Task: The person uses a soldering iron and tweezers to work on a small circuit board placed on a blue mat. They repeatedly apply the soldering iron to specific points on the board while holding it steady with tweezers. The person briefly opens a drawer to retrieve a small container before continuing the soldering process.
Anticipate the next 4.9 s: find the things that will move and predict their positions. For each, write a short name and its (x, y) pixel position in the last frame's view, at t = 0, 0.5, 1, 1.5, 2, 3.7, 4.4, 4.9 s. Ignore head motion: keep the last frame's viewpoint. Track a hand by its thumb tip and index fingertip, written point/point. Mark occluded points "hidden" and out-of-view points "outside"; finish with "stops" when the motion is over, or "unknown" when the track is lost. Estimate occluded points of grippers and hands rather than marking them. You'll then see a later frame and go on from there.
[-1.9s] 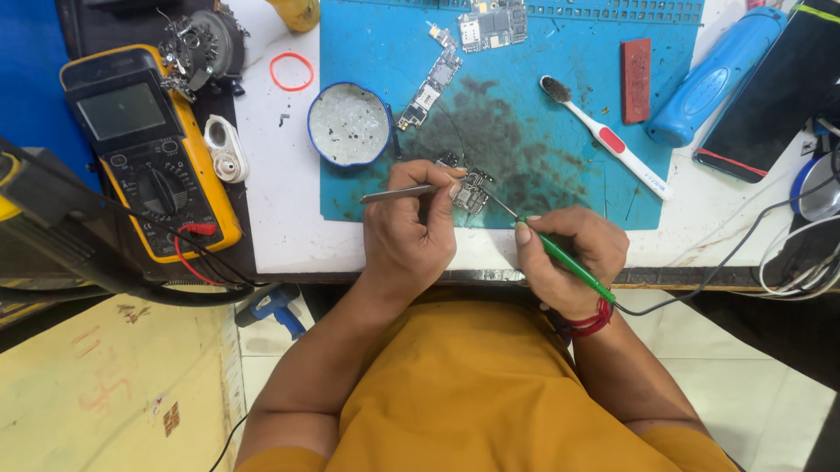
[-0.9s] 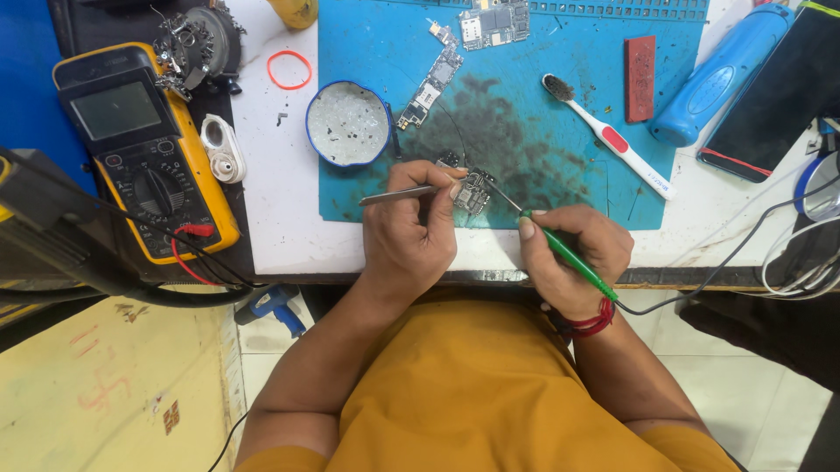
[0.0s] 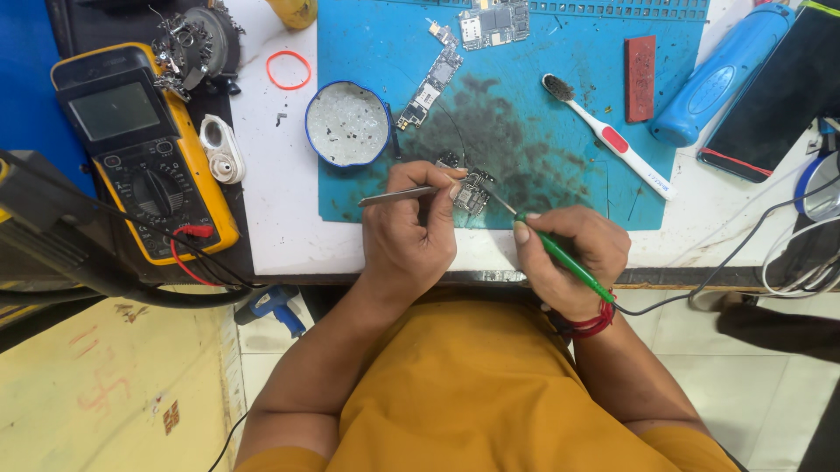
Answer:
green-handled soldering iron: (553, 248) (554, 246) (550, 244) (574, 243) (557, 251) (593, 162) (598, 236) (610, 203)
metal tweezers: (411, 193) (407, 192) (410, 193) (470, 124) (465, 46) stops
small dark circuit board: (470, 190) (471, 189) (470, 193) (474, 210) stops
wooden drawer: hidden hidden hidden hidden hidden (266, 294) (281, 296) (277, 270)
left hand: (454, 184)/(442, 179) (454, 182)/(439, 175) (454, 183)/(442, 175) (481, 143)/(442, 86) (332, 272)/(317, 259) (383, 329)/(344, 301) (402, 337)/(386, 304) (414, 304)/(400, 290)
right hand: (523, 223)/(536, 223) (528, 221)/(540, 222) (524, 220)/(535, 219) (557, 223)/(571, 214) (536, 223)/(547, 219) (557, 127)/(557, 132) (568, 195)/(574, 195) unknown

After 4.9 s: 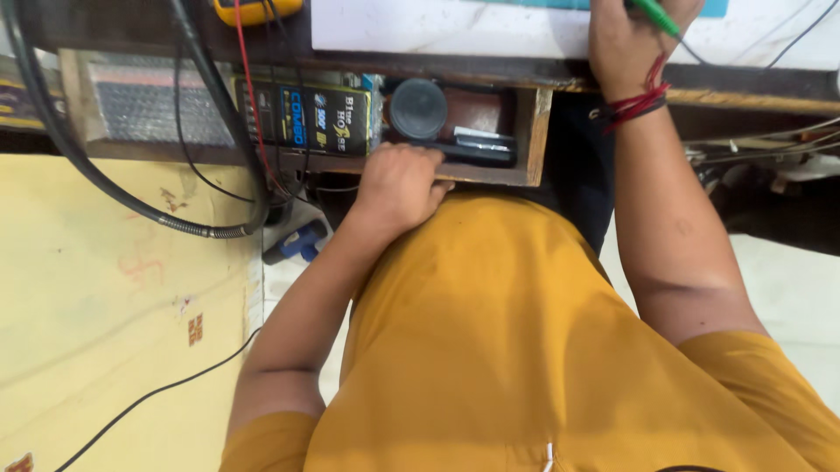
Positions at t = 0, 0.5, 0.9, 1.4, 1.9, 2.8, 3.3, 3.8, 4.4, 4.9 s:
green-handled soldering iron: (694, 20) outside outside (622, 45) (624, 50) (605, 44) (604, 39) stops
wooden drawer: (308, 123) (305, 102) (319, 76) hidden hidden hidden hidden hidden hidden hidden
left hand: (446, 186)/(433, 171) (446, 170)/(402, 132) (410, 121)/(386, 73) (438, 58)/(412, 24) (507, 8)/outside (525, 11)/outside stops

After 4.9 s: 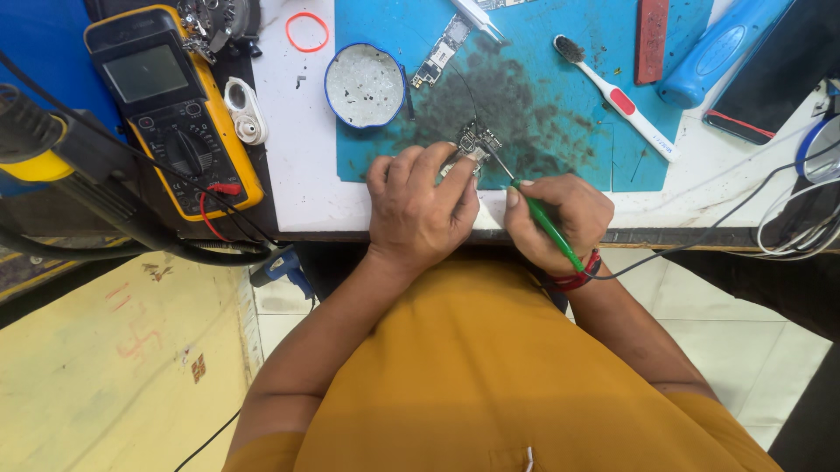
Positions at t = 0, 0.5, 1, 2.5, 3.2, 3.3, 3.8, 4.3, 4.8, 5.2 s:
green-handled soldering iron: (535, 210) (535, 209) (536, 209) (548, 210) (537, 208) (538, 209) (537, 209) (543, 208) (560, 211) (549, 208)
left hand: (470, 180)/(470, 159) (469, 181)/(471, 156) (469, 180)/(471, 158) (479, 194)/(467, 124) (481, 191)/(469, 126) (481, 192)/(469, 127) (480, 192)/(468, 128) (482, 195)/(465, 129) (483, 195)/(473, 149) (487, 193)/(475, 162)
right hand: (511, 190)/(529, 188) (510, 189)/(527, 188) (513, 190)/(530, 188) (522, 185)/(537, 182) (511, 186)/(526, 182) (512, 186)/(526, 182) (511, 188)/(526, 184) (517, 184)/(531, 183) (533, 177)/(544, 179) (522, 171)/(533, 176)

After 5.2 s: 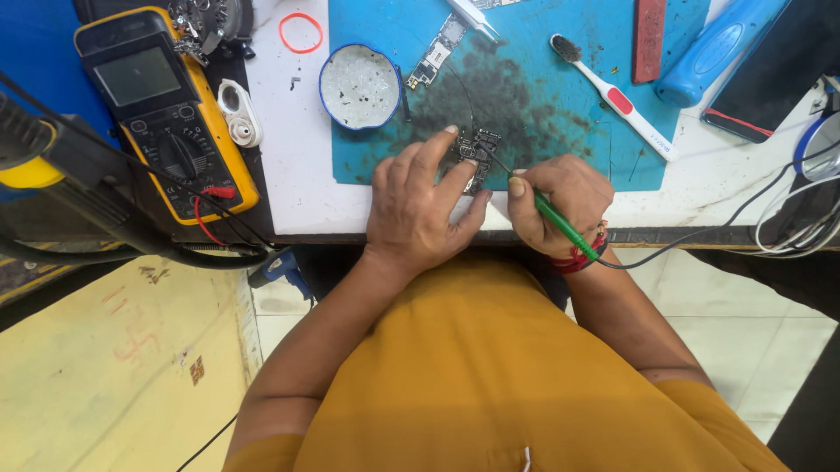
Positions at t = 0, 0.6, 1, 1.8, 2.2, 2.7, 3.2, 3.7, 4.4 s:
green-handled soldering iron: (545, 208) (543, 208) (543, 208) (544, 209) (539, 208) (562, 203) (541, 216) stops
right hand: (517, 171)/(529, 176) (514, 170)/(527, 177) (514, 171)/(527, 178) (514, 172)/(527, 177) (512, 171)/(523, 176) (533, 178)/(546, 170) (516, 191)/(528, 191) stops

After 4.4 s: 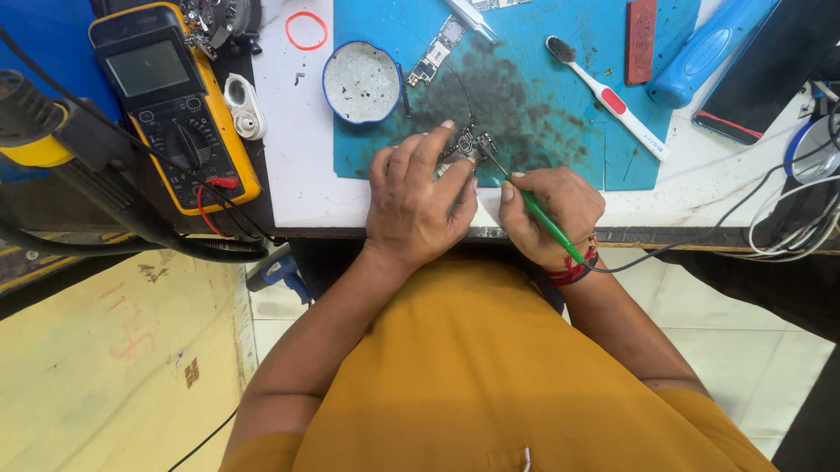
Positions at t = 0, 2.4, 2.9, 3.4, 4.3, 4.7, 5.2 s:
green-handled soldering iron: (533, 206) hidden outside outside (565, 206) stops
small dark circuit board: (466, 148) (472, 153) (484, 157) (495, 146) (494, 137) stops
left hand: (470, 183)/(466, 161) (477, 196)/(466, 156) (477, 186)/(471, 146) (480, 173)/(489, 139) (479, 164)/(488, 124) stops

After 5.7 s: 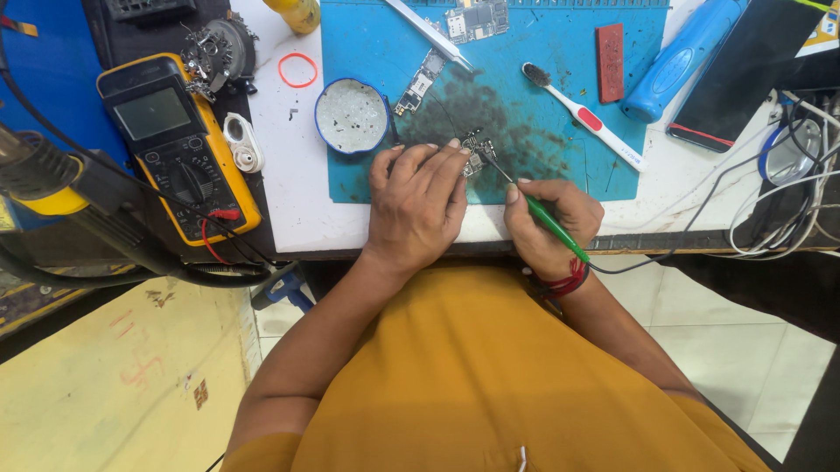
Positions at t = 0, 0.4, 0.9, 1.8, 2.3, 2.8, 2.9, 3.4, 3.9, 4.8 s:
left hand: (459, 178)/(465, 151) (458, 177)/(463, 150) (459, 178)/(465, 153) (462, 189)/(472, 166) stops

